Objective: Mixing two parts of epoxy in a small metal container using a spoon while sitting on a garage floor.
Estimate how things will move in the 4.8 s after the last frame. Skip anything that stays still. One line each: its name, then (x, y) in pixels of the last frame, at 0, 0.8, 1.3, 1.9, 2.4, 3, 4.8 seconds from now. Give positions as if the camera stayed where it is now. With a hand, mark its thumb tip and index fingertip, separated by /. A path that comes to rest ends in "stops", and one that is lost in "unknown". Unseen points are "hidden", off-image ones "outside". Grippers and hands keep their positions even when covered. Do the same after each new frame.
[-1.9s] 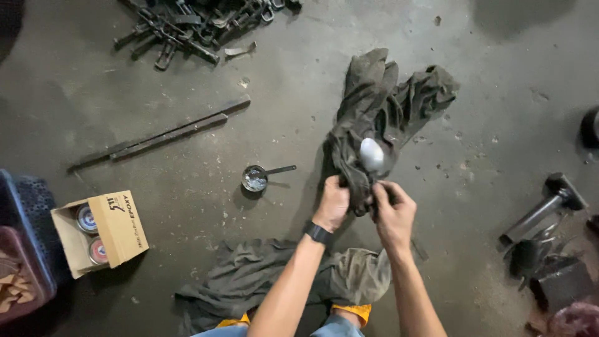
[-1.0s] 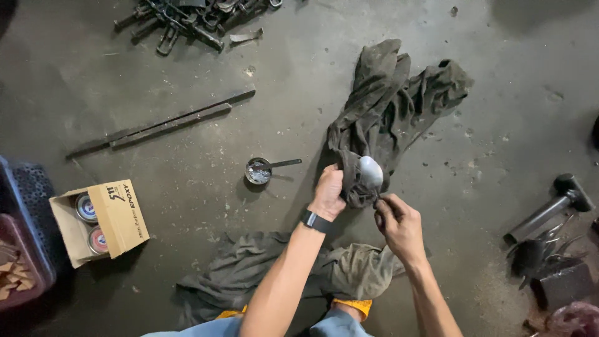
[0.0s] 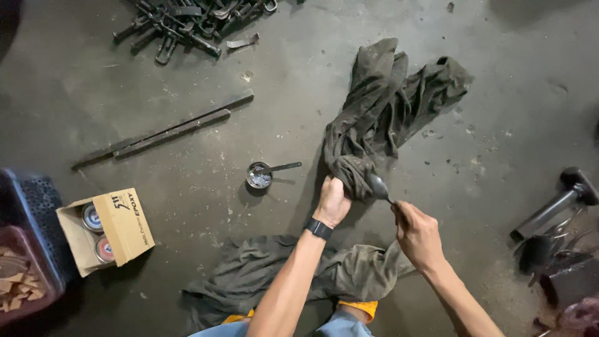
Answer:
metal spoon: (386, 197) (366, 165) (368, 183) (382, 192) (368, 182) (368, 168) (317, 195)
dark olive rag: (386, 109) (389, 105) (388, 102) (389, 100) (390, 103) (391, 106) (416, 91)
left hand: (345, 171)/(357, 165) (348, 172)/(356, 170) (330, 157)/(331, 157) (329, 141)/(330, 133) (348, 162)/(350, 156) (354, 171)/(359, 170) (111, 229)/(104, 223)
right hand: (395, 212)/(396, 204) (371, 180)/(364, 185) (374, 197)/(371, 201) (381, 211)/(375, 214) (372, 196)/(371, 201) (370, 184)/(364, 189) (327, 198)/(318, 179)

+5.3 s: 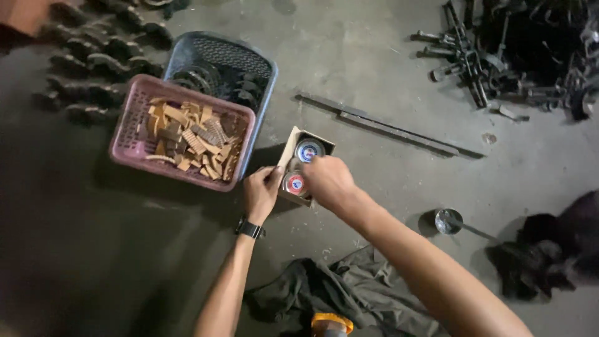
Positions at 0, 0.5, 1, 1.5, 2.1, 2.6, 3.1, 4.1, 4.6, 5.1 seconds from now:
small metal mixing cup: (448, 222) (470, 216) (485, 212) outside outside outside outside (595, 296) outside outside
flat dark metal stirring stick: (477, 232) (477, 232) (498, 218) outside outside outside outside outside outside outside
left hand: (280, 167)/(277, 168) (282, 188)/(277, 179) (448, 237)/(451, 189) (521, 275)/(525, 217) (523, 220)/(565, 237) (515, 222)/(551, 231) (498, 225)/(528, 244) (498, 230)/(521, 241) (513, 240)/(539, 257) (517, 240)/(547, 260)
right hand: (311, 186)/(310, 176) (385, 152)/(381, 145) (478, 237)/(490, 211) (586, 264)/(584, 243) outside outside outside (598, 323)/outside (592, 331)/(597, 328) outside

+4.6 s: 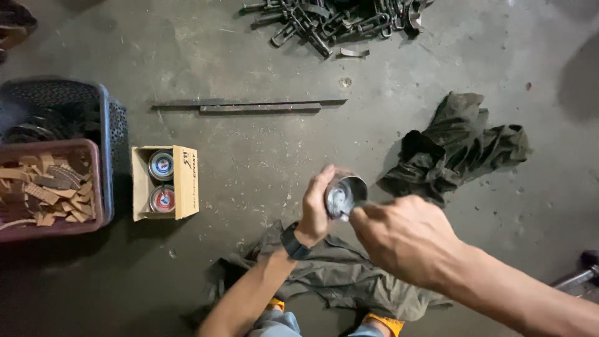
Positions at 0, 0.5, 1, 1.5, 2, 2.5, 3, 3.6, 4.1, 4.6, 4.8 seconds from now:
small metal mixing cup: (344, 197) (354, 196) (348, 197) (337, 192) (341, 194) (337, 189) (340, 198) (334, 198) (335, 198) (331, 195) (327, 192)
flat dark metal stirring stick: (352, 214) (367, 189) (363, 198) (360, 185) (360, 199) (362, 182) (351, 202) (345, 192) (356, 198) (341, 189) (343, 201)
left hand: (325, 170)/(350, 176) (333, 168)/(358, 175) (332, 166)/(354, 178) (315, 185)/(339, 172) (323, 168)/(350, 176) (319, 179)/(338, 169) (324, 172)/(347, 178) (315, 179)/(339, 176) (320, 180)/(341, 177) (311, 174)/(334, 172) (308, 172)/(334, 173)
right hand: (366, 219)/(374, 215) (376, 199)/(384, 201) (380, 211)/(383, 203) (365, 196)/(370, 202) (380, 220)/(373, 199) (370, 195)/(368, 198) (369, 209)/(371, 192) (359, 201)/(361, 197) (362, 210)/(369, 210) (353, 210)/(354, 200) (360, 217)/(361, 201)

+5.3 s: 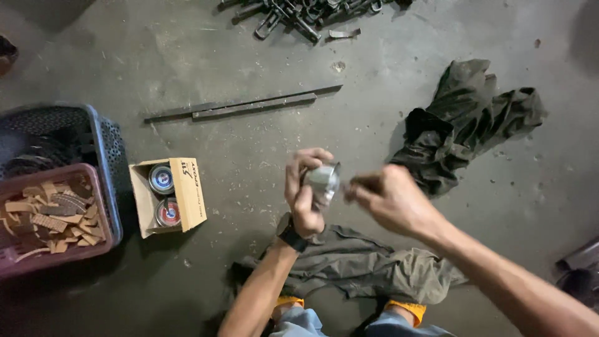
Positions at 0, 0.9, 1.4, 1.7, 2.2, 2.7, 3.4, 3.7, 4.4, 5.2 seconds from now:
small metal mixing cup: (321, 183) (318, 178) (328, 181) (329, 181) (333, 177) (330, 176) (330, 179) (327, 178) (331, 181) (326, 181)
flat dark metal stirring stick: (345, 185) (329, 195) (334, 173) (330, 189) (352, 173) (334, 181) (340, 180) (330, 196) (347, 176) (345, 187)
left hand: (309, 183)/(319, 162) (296, 165)/(321, 158) (306, 163)/(330, 159) (307, 161)/(332, 159) (312, 158)/(337, 159) (310, 160)/(334, 159) (310, 160)/(333, 160) (304, 159)/(327, 156) (312, 163)/(335, 165) (304, 159)/(331, 161)
right hand: (348, 193)/(349, 199) (336, 202)/(337, 200) (347, 189)/(353, 187) (344, 193)/(351, 196) (354, 187)/(366, 191) (346, 193)/(357, 196) (347, 186)/(356, 191) (345, 204)/(352, 203) (360, 190)/(365, 180) (361, 202)/(357, 182)

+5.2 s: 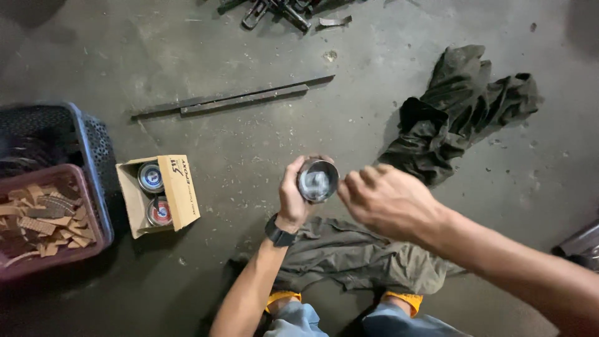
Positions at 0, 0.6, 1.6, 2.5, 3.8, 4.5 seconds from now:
flat dark metal stirring stick: (336, 186) (339, 175) (330, 169) (330, 167) (328, 200) (323, 192)
left hand: (295, 158)/(322, 159) (302, 170)/(321, 161) (302, 166)/(324, 159) (302, 163)/(322, 159) (299, 165)/(322, 165) (298, 166)/(322, 164)
right hand: (353, 201)/(348, 181) (347, 184)/(346, 180) (344, 185)/(347, 177) (340, 185)/(346, 179) (342, 221)/(342, 205) (342, 209)/(345, 199)

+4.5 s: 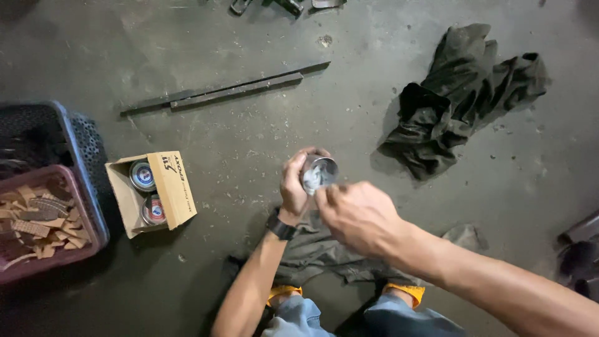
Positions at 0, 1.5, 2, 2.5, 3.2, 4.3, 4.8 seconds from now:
small metal mixing cup: (318, 174) (314, 173) (306, 178) (313, 179) (310, 172) (314, 171) (320, 175)
flat dark metal stirring stick: (321, 183) (324, 170) (325, 179) (326, 171) (317, 189) (323, 165) (324, 176)
left hand: (295, 156)/(320, 154) (295, 149)/(318, 150) (286, 155)/(308, 153) (292, 158)/(315, 158) (289, 154)/(313, 150) (297, 150)/(320, 151) (302, 155)/(324, 155)
right hand: (341, 201)/(343, 191) (339, 195)/(337, 180) (339, 194)/(339, 182) (343, 189)/(345, 174) (336, 199)/(339, 193) (335, 182)/(340, 179) (332, 192)/(341, 193)

